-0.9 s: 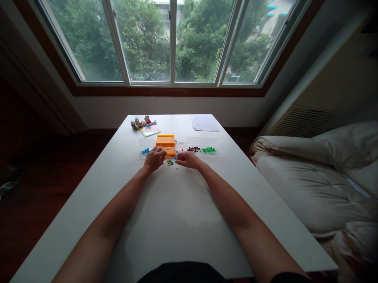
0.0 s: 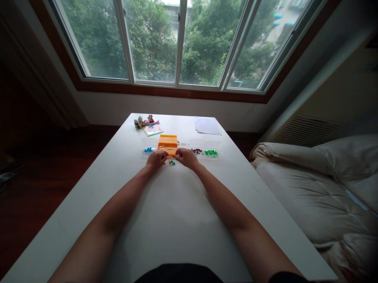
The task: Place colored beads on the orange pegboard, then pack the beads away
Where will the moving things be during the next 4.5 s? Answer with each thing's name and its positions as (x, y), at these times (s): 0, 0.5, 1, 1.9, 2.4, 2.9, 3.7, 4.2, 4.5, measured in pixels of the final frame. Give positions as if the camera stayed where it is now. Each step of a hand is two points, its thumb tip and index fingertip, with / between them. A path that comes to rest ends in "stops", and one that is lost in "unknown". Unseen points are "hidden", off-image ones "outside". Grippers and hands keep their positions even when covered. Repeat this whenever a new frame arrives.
right hand: (177, 157)/(178, 157) (175, 157)/(175, 157) (183, 156)/(182, 156) (194, 152)/(192, 152) (177, 165)/(171, 162) (172, 170)/(168, 162) (177, 166)/(174, 163) (177, 165)/(175, 165) (181, 163)/(179, 163)

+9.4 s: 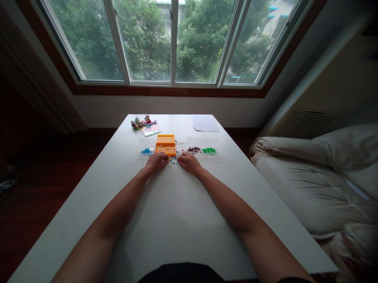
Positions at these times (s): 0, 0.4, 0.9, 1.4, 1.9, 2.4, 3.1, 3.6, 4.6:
blue bead: hidden hidden hidden (181, 164) (181, 164) (181, 164) (147, 146) hidden hidden
left hand: (167, 161)/(168, 161) (163, 152)/(165, 152) (172, 158)/(173, 158) (176, 164)/(177, 163) (176, 163)/(177, 163) (180, 166)/(181, 167) (148, 147)/(149, 146) (143, 148)/(145, 146) (169, 160)/(171, 160)
right hand: (179, 162)/(178, 162) (179, 161)/(179, 162) (183, 158)/(181, 158) (186, 154)/(184, 154) (184, 157)/(183, 157) (187, 154)/(185, 154) (183, 161)/(180, 161) (183, 159)/(180, 158) (192, 151)/(189, 150)

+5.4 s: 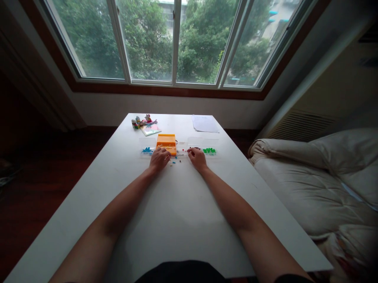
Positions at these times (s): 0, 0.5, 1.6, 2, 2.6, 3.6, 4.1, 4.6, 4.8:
dark brown bead: (181, 161) (181, 161) (194, 149) (193, 149) hidden hidden hidden hidden hidden
left hand: (170, 156)/(170, 157) (147, 146)/(147, 147) (170, 160)/(172, 159) (170, 160)/(172, 159) (171, 160)/(172, 161) (163, 150)/(165, 145) (174, 161)/(180, 159) (176, 161)/(179, 161) (176, 162)/(178, 163)
right hand: (190, 153)/(188, 153) (184, 156)/(184, 157) (196, 148)/(196, 149) (196, 149)/(194, 148) (194, 151)/(192, 150) (183, 160)/(179, 157) (185, 157)/(183, 155) stops

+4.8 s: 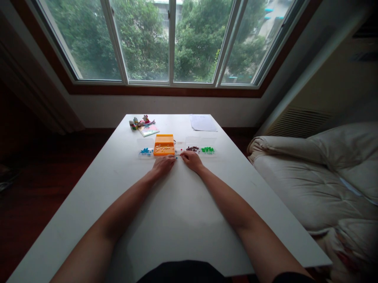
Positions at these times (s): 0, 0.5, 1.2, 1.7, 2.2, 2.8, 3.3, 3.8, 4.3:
left hand: (174, 162)/(176, 163) (177, 164)/(181, 162) (176, 163)/(179, 163) (176, 163)/(180, 164) (154, 148)/(156, 147) (166, 157)/(167, 158) (169, 159)/(170, 159) (168, 159)/(168, 160) (161, 150)/(162, 150)

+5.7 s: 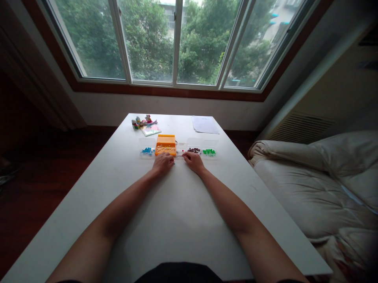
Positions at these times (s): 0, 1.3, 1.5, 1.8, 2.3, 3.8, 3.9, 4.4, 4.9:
dark brown bead: (164, 164) (164, 164) (164, 164) (164, 163) hidden (186, 152) hidden hidden hidden
blue bead: (173, 164) (149, 147) hidden hidden hidden hidden hidden hidden hidden
white bead: (171, 166) (171, 166) (171, 166) (171, 166) (171, 166) (162, 149) hidden hidden hidden
left hand: (173, 162)/(174, 163) (150, 147)/(149, 146) (149, 147)/(150, 146) (152, 149)/(154, 148) (159, 152)/(161, 151) (162, 151)/(164, 147) (164, 153)/(166, 150) (171, 160)/(171, 161) (170, 168)/(172, 160)
right hand: (185, 157)/(183, 157) (172, 167)/(168, 162) (166, 175)/(162, 165) (168, 172)/(162, 168) (181, 158)/(174, 153) (189, 153)/(185, 153) (186, 155)/(183, 154) (179, 161)/(178, 162) (180, 167)/(179, 161)

